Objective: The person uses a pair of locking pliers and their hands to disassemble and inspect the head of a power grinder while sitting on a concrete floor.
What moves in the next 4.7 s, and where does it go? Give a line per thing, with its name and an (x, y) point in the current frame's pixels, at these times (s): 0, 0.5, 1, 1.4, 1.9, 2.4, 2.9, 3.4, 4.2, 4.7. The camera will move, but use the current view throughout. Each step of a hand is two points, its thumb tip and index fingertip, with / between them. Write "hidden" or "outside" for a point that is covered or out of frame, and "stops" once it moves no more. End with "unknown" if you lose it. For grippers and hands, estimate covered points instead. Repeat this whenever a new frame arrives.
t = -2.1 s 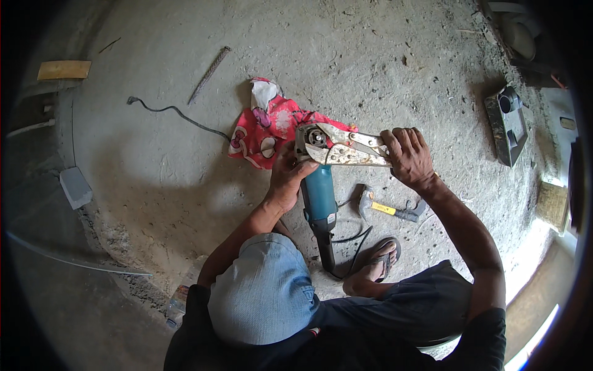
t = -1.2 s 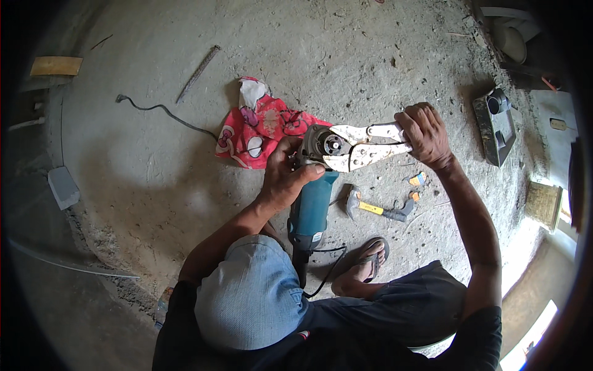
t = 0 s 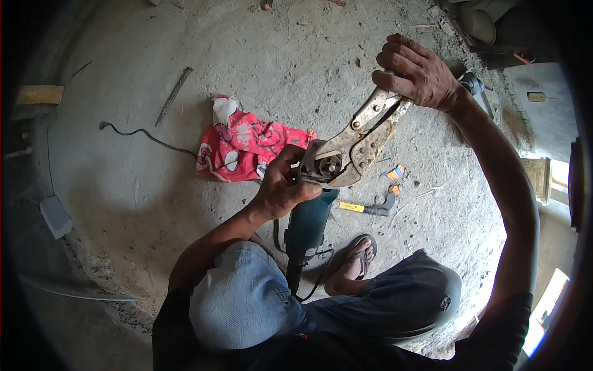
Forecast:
teal angle grinder: (309, 213) (304, 206) (283, 200) (277, 202) (278, 201) (274, 199) (282, 199) (291, 201) (284, 188) (262, 171)
metal locking pliers: (371, 125) (354, 117) (302, 120) (290, 133) (290, 136) (305, 143) (314, 156) (319, 162) (302, 182) (307, 155)
left hand: (316, 188)/(312, 158) (309, 181)/(302, 156) (284, 179)/(275, 162) (276, 180)/(266, 168) (278, 182)/(267, 170) (273, 177)/(263, 165) (275, 173)/(269, 159) (279, 177)/(269, 158) (279, 163)/(249, 150) (263, 144)/(232, 132)
right hand: (388, 81)/(380, 76) (366, 85)/(357, 69) (312, 97)/(299, 89) (296, 108)/(284, 102) (291, 113)/(276, 105) (318, 129)/(310, 116) (336, 155)/(331, 130) (346, 177)/(346, 138) (315, 215)/(327, 178) (317, 194)/(318, 164)

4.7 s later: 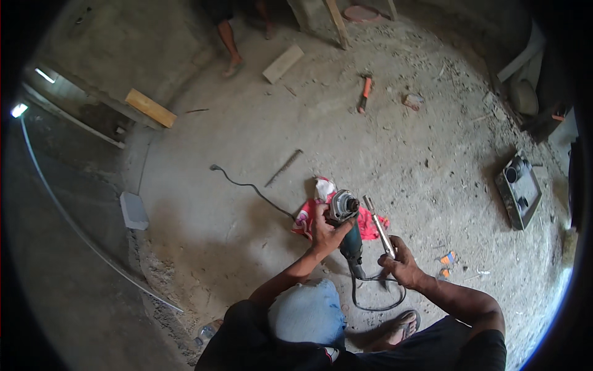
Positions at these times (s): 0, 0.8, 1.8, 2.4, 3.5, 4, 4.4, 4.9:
teal angle grinder: (349, 237) (356, 237) (353, 237) (343, 229) (343, 228) (343, 225) (331, 228) (331, 225)
metal locking pliers: (382, 233) (405, 210) (408, 208) (410, 211) (407, 218) stops
left hand: (354, 219)/(335, 206) (347, 213)/(337, 197) (335, 221)/(347, 201) (327, 210)/(344, 195) (342, 213)/(342, 204) (340, 226)/(326, 208) (330, 222)/(319, 207) (323, 215)/(321, 207)
right hand: (383, 261)/(388, 242) (403, 243)/(399, 223) (407, 244)/(403, 225) (411, 244)/(406, 225) (411, 244)/(412, 229) stops

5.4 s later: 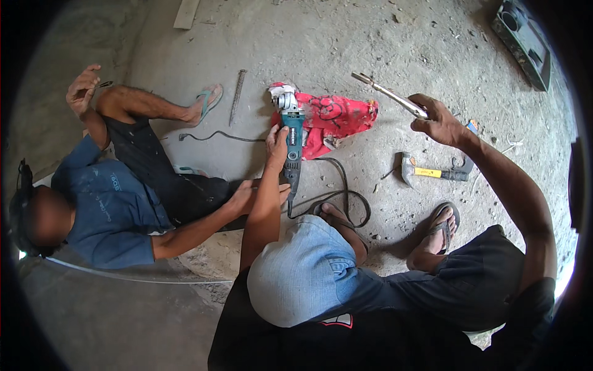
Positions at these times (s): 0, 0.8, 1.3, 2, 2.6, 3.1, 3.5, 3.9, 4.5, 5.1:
teal angle grinder: (293, 134) (226, 154) (128, 154) stops
metal locking pliers: (392, 96) (398, 100) (399, 102) (396, 105) (371, 101) (334, 81) (330, 100) (333, 105) (322, 106) (316, 87)
left hand: (283, 126)/(281, 124) (305, 128)/(284, 112) (340, 125)/(335, 112) (345, 134)/(329, 113) (385, 155)/(380, 136) (433, 248)/(442, 207) (401, 295)/(428, 243) (396, 275)/(408, 237) (400, 276)/(404, 251) (391, 282)/(401, 256)
right hand: (414, 124)/(407, 103) (416, 129)/(411, 105) (418, 132)/(413, 108) (417, 126)/(410, 97) (396, 115)/(387, 89) (360, 85)/(343, 62) (350, 106)/(337, 82) (341, 111)/(336, 86) (328, 116)/(324, 87) (325, 102)/(327, 86)

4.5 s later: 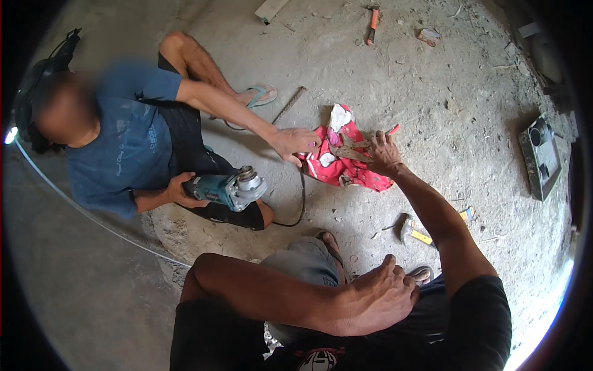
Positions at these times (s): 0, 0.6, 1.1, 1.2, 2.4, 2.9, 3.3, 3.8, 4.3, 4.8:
metal locking pliers: (359, 150) (364, 133) (393, 116) (395, 116) (401, 145) (395, 154) (397, 154) stops
left hand: (394, 302)/(401, 285) (388, 304)/(400, 287) (398, 301)/(415, 280) (400, 301)/(415, 280) (389, 316)/(411, 292) (389, 313)/(407, 295) (394, 309)/(405, 293) (393, 309)/(398, 296) (386, 315)/(394, 299) (390, 313)/(398, 300)
right hand: (361, 160)/(368, 135) (367, 149)/(372, 136) (402, 130)/(387, 128) (404, 130)/(388, 128) (405, 156)/(395, 152) (399, 168)/(390, 162) (400, 168)/(388, 162) (401, 168)/(391, 162) stops

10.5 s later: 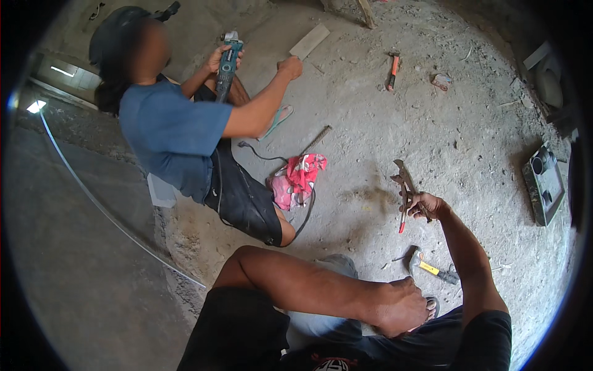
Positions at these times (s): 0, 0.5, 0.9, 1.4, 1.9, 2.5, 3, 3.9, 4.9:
left hand: (398, 324)/(408, 313) (398, 324)/(409, 311) (399, 323)/(409, 311) (399, 324)/(409, 311) (399, 322)/(409, 311) (401, 322)/(409, 311) (413, 319)/(418, 307) stops

